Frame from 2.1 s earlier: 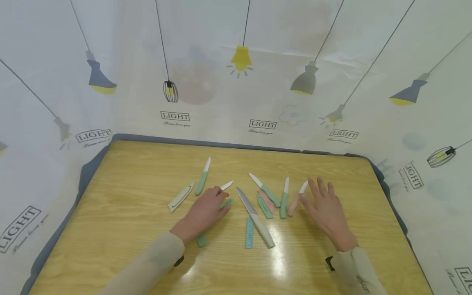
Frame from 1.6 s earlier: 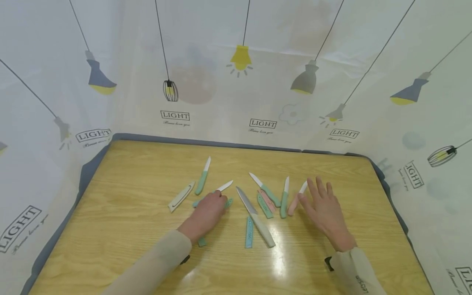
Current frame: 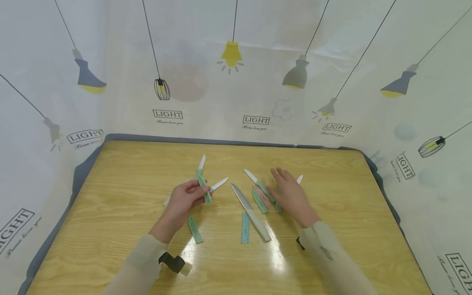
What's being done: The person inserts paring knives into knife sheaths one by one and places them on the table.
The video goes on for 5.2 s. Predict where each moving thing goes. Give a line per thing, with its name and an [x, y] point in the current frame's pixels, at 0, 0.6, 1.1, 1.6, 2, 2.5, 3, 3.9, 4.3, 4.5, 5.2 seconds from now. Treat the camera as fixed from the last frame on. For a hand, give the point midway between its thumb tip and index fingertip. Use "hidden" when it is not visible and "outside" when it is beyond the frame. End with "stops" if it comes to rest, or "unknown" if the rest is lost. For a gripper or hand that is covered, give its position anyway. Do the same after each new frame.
green knife sheath: [204, 188] [207, 189] [210, 190] [211, 191] [212, 190] [214, 186] [216, 183] stops
green-handled paring knife: [260, 185] [259, 184] [261, 184] [262, 185] [265, 187] [268, 188] [265, 194] [250, 205] stops
left hand: [209, 182] [212, 183] [214, 184] [215, 184] [215, 184] [217, 180] [219, 177] stops
right hand: [268, 177] [261, 184] [259, 185] [261, 185] [265, 188] [269, 190] [264, 196] [251, 207] stops

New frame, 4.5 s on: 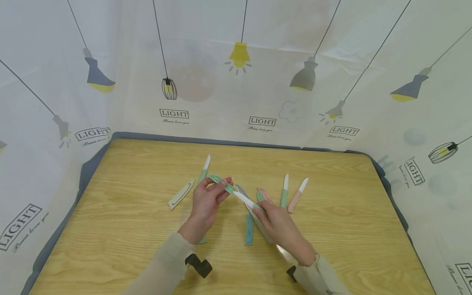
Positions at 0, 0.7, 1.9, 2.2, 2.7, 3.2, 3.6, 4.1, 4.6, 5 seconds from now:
green knife sheath: [222, 183] [224, 185] [229, 188] [231, 188] [231, 190] [232, 191] [234, 192] [235, 192] [232, 191] [229, 192]
green-handled paring knife: [255, 206] [255, 206] [251, 205] [250, 205] [249, 204] [248, 203] [248, 203] [248, 203] [244, 205] [241, 206]
left hand: [225, 179] [226, 180] [231, 183] [233, 183] [234, 185] [235, 185] [237, 186] [237, 186] [233, 185] [232, 186]
right hand: [254, 208] [253, 206] [250, 205] [249, 204] [248, 204] [246, 203] [246, 203] [246, 203] [251, 202] [253, 203]

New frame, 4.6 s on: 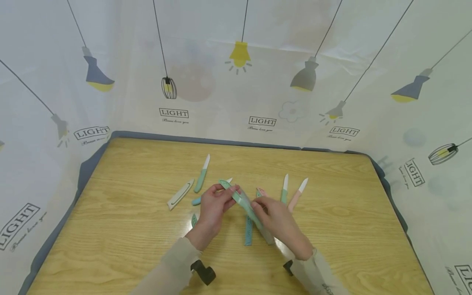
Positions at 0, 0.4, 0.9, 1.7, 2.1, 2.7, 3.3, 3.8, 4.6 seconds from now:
green knife sheath: [232, 191] [229, 192] [230, 193] [269, 187] [300, 185] [319, 192] stops
green-handled paring knife: [244, 205] [240, 207] [238, 204] [276, 201] [304, 201] [322, 206] stops
green knife sheath: [194, 220] [194, 220] [194, 220] [194, 220] [194, 220] [194, 220] [194, 220] [194, 220] [197, 231]
left hand: [233, 185] [231, 186] [235, 189] [221, 184] [205, 182] [195, 182] [191, 182] [186, 180] [202, 214]
right hand: [251, 202] [253, 204] [244, 209] [275, 204] [301, 200] [319, 206] [320, 210] [322, 202] [316, 196]

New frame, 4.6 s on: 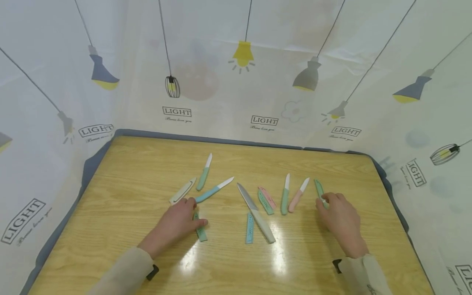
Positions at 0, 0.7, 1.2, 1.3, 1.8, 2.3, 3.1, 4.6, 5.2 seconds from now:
green knife sheath: [200, 228] [198, 218] [201, 205] [203, 202] [203, 197] [209, 189] [216, 184] [224, 183] [226, 183]
green-handled paring knife: [285, 194] [285, 194] [285, 194] [285, 194] [285, 193] [283, 187] [289, 188] [263, 211] [257, 211]
pink-handled paring knife: [299, 195] [299, 195] [299, 195] [299, 195] [299, 195] [295, 177] hidden [295, 194] [295, 194]
left hand: [204, 212] [199, 214] [204, 206] [205, 202] [209, 191] [214, 184] [219, 180] [225, 177] [226, 178]
right hand: [317, 196] [309, 194] [295, 187] [291, 187] [284, 193] [284, 193] [285, 192] [261, 210] [255, 210]

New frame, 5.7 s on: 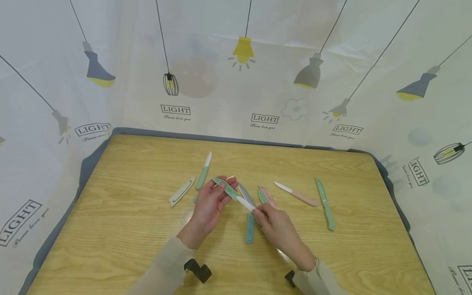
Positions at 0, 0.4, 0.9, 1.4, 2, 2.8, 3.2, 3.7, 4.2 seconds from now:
green knife sheath: [226, 188] [227, 188] [229, 189] [230, 190] [232, 191] [234, 194] [233, 193] [236, 194] [262, 186]
green-handled paring knife: [255, 211] [254, 209] [251, 207] [250, 206] [250, 207] [250, 208] [249, 207] [250, 204] [274, 197]
left hand: [227, 178] [228, 180] [231, 181] [232, 182] [232, 183] [235, 186] [234, 184] [231, 183] [214, 180]
right hand: [253, 210] [252, 209] [250, 206] [248, 205] [249, 204] [247, 206] [247, 203] [253, 205] [277, 200]

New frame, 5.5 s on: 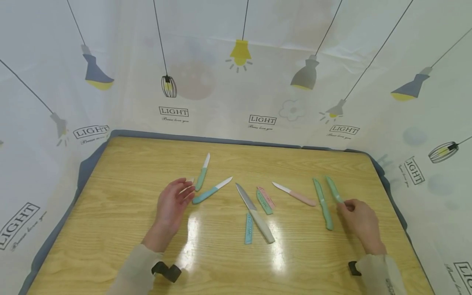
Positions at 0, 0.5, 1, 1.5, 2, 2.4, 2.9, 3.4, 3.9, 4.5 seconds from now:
blue knife sheath: [249, 229] [249, 229] [249, 229] [249, 229] [250, 227] [244, 220] [240, 217] [223, 207] [199, 196] [175, 200]
left hand: [187, 180] [184, 181] [212, 189] [249, 212] [251, 220] [243, 219] [236, 214] [225, 205] [205, 196] [184, 194]
right hand: [336, 201] [336, 205] [336, 203] [334, 201] [332, 201] [331, 201] [329, 200] [310, 196] [276, 191] [231, 188]

